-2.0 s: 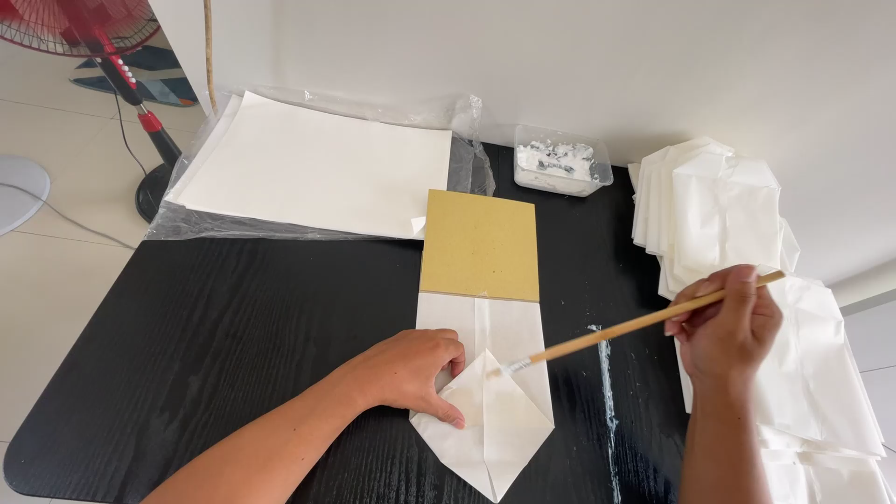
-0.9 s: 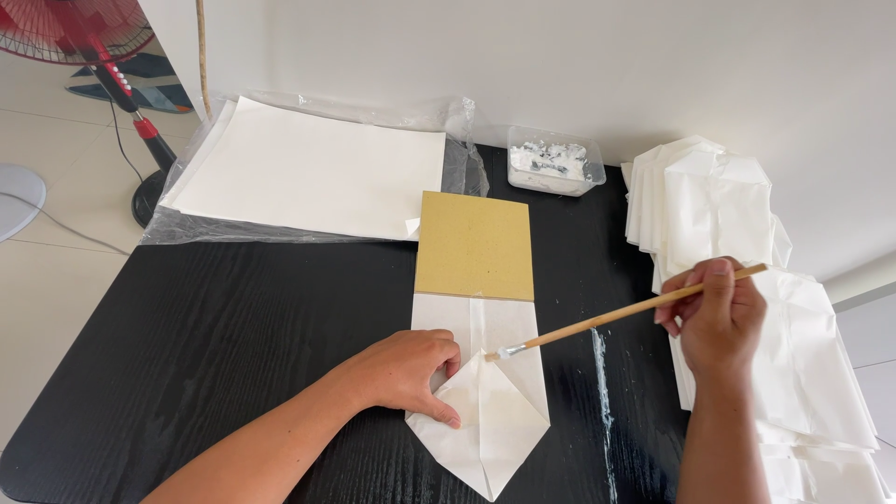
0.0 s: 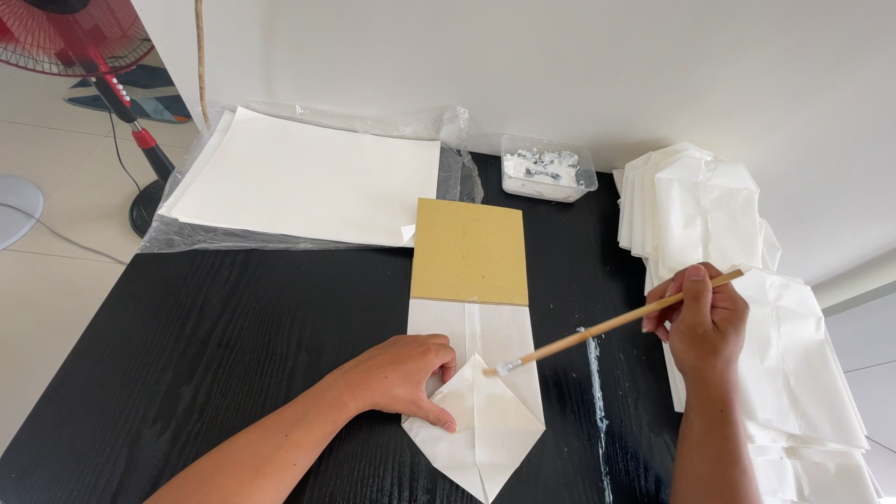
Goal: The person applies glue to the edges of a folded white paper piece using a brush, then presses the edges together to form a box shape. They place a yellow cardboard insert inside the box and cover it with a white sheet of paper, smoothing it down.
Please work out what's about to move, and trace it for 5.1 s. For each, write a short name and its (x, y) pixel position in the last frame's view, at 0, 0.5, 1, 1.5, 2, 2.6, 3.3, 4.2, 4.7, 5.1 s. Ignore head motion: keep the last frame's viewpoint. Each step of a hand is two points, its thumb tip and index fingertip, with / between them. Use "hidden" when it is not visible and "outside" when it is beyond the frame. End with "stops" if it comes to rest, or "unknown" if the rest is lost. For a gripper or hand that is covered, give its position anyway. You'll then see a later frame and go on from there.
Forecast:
long wooden glue brush: (613, 323) (611, 319) (623, 317) (641, 327) (639, 332) (624, 325) (668, 243) (586, 195) stops
left hand: (451, 433)/(440, 387) (451, 434)/(439, 387) (450, 434)/(439, 388) (450, 433)/(439, 387) (452, 432)/(439, 388) (451, 432)/(441, 387) (454, 432)/(444, 387) (456, 429)/(460, 381) (457, 417)/(456, 377) (458, 414)/(456, 389)
right hand: (697, 267)/(671, 299) (695, 267)/(670, 301) (714, 270)/(688, 300) (729, 272)/(704, 305) (714, 270)/(692, 309) (716, 259)/(682, 299) (762, 261)/(715, 260) (581, 252)/(596, 262) (511, 403)/(503, 380) (524, 406)/(497, 396)

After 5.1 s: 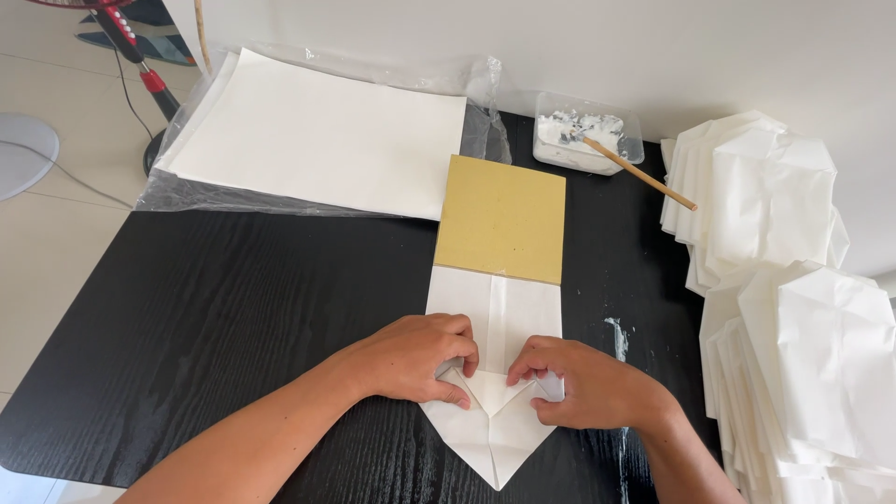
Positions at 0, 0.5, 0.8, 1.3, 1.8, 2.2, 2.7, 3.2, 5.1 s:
long wooden glue brush: (630, 169) (630, 169) (630, 169) (630, 169) (630, 169) (630, 169) (630, 169) (630, 169) (663, 166)
folded white paper bag: (494, 368) (496, 367) (495, 368) (489, 375) (485, 406) (479, 443) (475, 453) (476, 438) hidden
left hand: (466, 408)/(466, 380) (487, 386)/(459, 381) (488, 399)/(459, 383) (480, 398)/(482, 379) outside/(469, 463) outside outside (462, 494)/(464, 447) unknown
right hand: (539, 405)/(510, 390) (510, 392)/(522, 371) (494, 408)/(520, 376) (505, 436)/(509, 391) outside/(497, 468) outside outside outside/(512, 488) (694, 173)/(693, 169)

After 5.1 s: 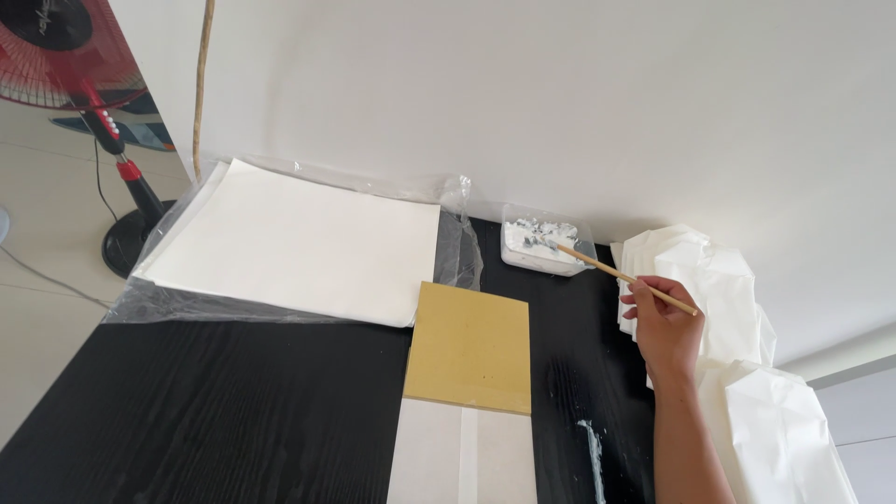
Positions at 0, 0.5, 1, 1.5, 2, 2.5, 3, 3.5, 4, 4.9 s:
long wooden glue brush: (613, 273) (638, 274) (699, 327) outside outside outside outside outside outside outside
folded white paper bag: hidden hidden (459, 493) outside outside stops
right hand: (638, 285)/(637, 280) (696, 282)/(682, 283) (806, 343)/(780, 340) outside outside outside outside outside outside outside

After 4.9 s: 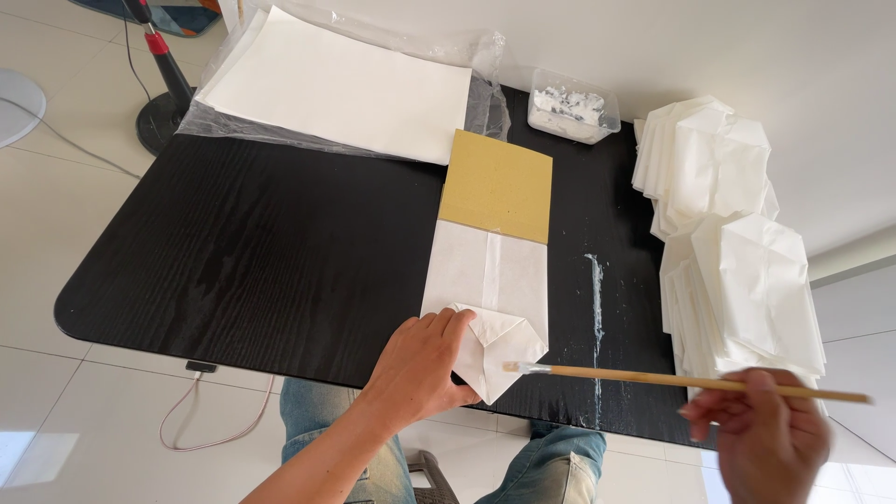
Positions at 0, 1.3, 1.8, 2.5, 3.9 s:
long wooden glue brush: (686, 381) (708, 386) (678, 444) (683, 456) (669, 441)
right hand: (754, 376)/(732, 386) (768, 378)/(741, 388) (711, 448)/(687, 441) (722, 464)/(698, 452) (702, 439)/(675, 440)

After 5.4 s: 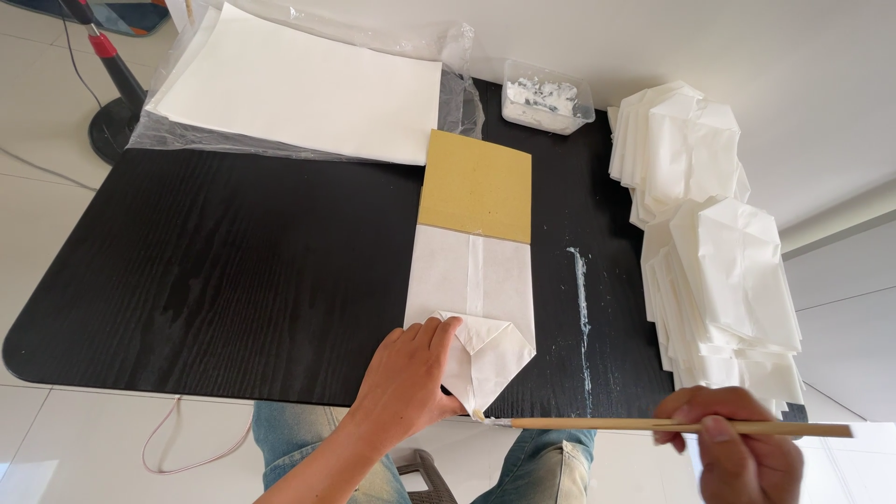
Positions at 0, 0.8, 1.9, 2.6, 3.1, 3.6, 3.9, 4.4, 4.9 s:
long wooden glue brush: (664, 426) (677, 407) (604, 361) (662, 364) (597, 355) (618, 355) (591, 348) (626, 351) (634, 400)
right hand: (708, 417)/(677, 422) (740, 398)/(709, 404) (647, 347)/(623, 358) (724, 345)/(693, 349) (647, 334)/(626, 348) (663, 327)/(644, 352) (639, 319)/(621, 342) (672, 326)/(648, 352) (665, 393)/(641, 398)

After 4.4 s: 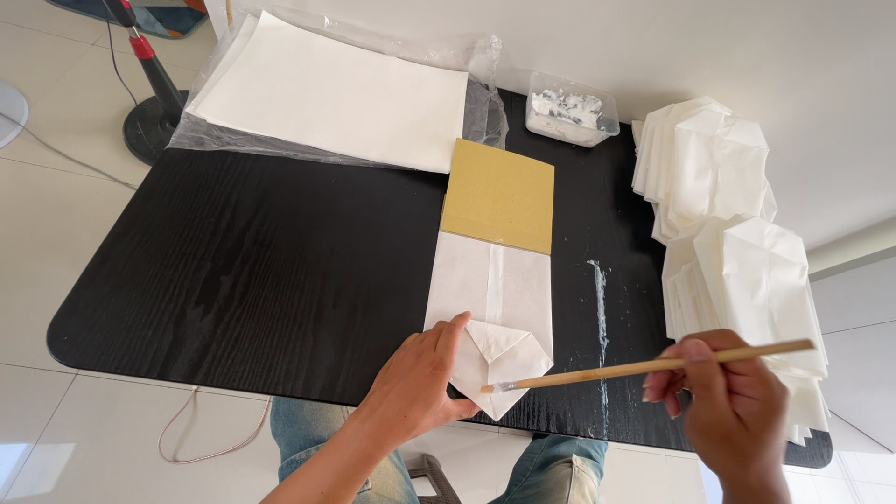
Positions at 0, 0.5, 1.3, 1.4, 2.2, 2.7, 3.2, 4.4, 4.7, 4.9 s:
long wooden glue brush: (645, 367) (653, 417) (682, 421) (697, 418) (670, 416) (620, 377) (693, 385) (701, 405) (642, 387) (644, 398)
right hand: (694, 344)/(668, 369) (685, 411)/(660, 415) (724, 412)/(698, 418) (769, 412)/(746, 421) (705, 398)/(678, 411) (661, 361)/(636, 375) (734, 373)/(700, 382) (759, 400)/(730, 403) (687, 374)/(660, 385) (688, 384)/(662, 396)

